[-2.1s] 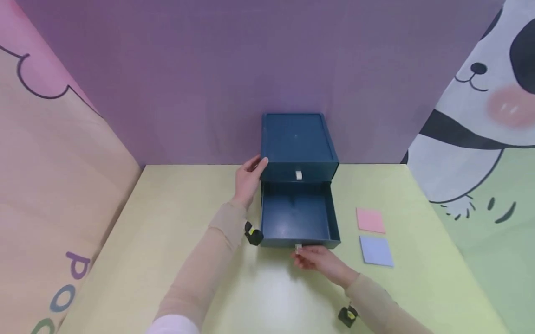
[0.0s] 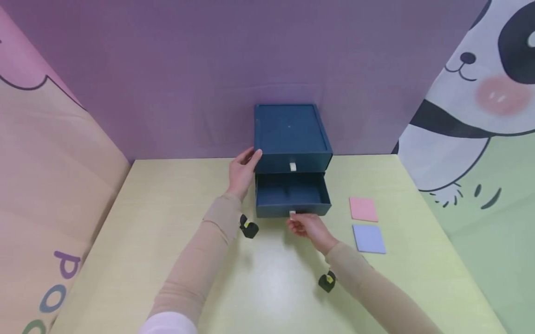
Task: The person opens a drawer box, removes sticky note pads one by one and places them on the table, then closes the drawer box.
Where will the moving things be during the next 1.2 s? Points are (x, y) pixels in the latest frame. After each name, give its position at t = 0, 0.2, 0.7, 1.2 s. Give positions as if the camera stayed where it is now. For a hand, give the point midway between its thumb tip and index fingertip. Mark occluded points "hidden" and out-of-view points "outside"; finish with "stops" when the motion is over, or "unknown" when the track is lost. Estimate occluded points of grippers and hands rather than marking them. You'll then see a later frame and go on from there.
right hand: (290, 219) (290, 217) (289, 208) (288, 199)

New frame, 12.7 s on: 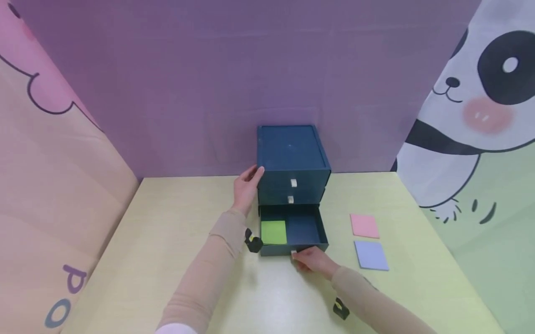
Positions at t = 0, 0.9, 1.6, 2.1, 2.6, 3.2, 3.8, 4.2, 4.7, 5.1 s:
right hand: (295, 260) (295, 270) (296, 274) (298, 285) (285, 249) (272, 227) (281, 238) stops

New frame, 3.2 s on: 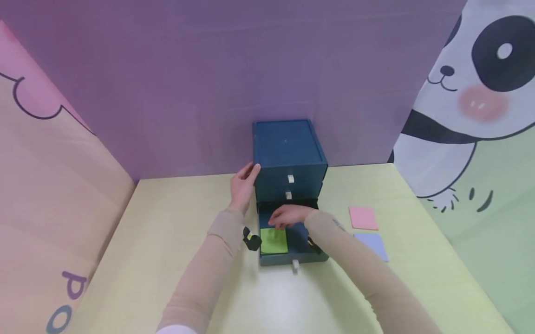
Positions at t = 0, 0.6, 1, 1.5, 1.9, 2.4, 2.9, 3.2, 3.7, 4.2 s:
green sticky note pad: (273, 241) (273, 241) (274, 240) (274, 239) (273, 238) (274, 236) (279, 234) (281, 227) (290, 218) (306, 212)
right hand: (271, 224) (280, 234) (281, 235) (280, 235) (281, 235) (284, 231) (284, 226) (287, 220) (299, 209) (316, 206)

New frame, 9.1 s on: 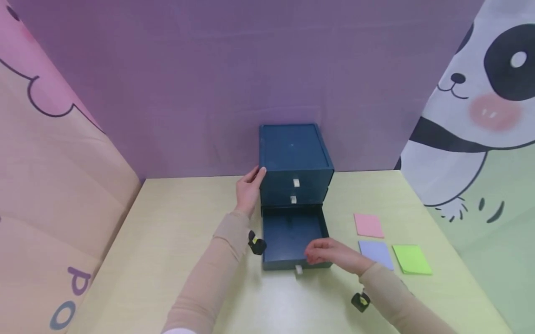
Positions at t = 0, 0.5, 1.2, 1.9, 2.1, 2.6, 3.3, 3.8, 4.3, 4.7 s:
dark blue drawer with white pull tab: (297, 239) (297, 239) (297, 239) (296, 238) (296, 237) (296, 234) (295, 229) (295, 226) stops
right hand: (308, 255) (302, 276) (304, 276) (301, 274) (300, 272) (301, 265) (300, 254) (299, 248) (298, 242) (297, 241)

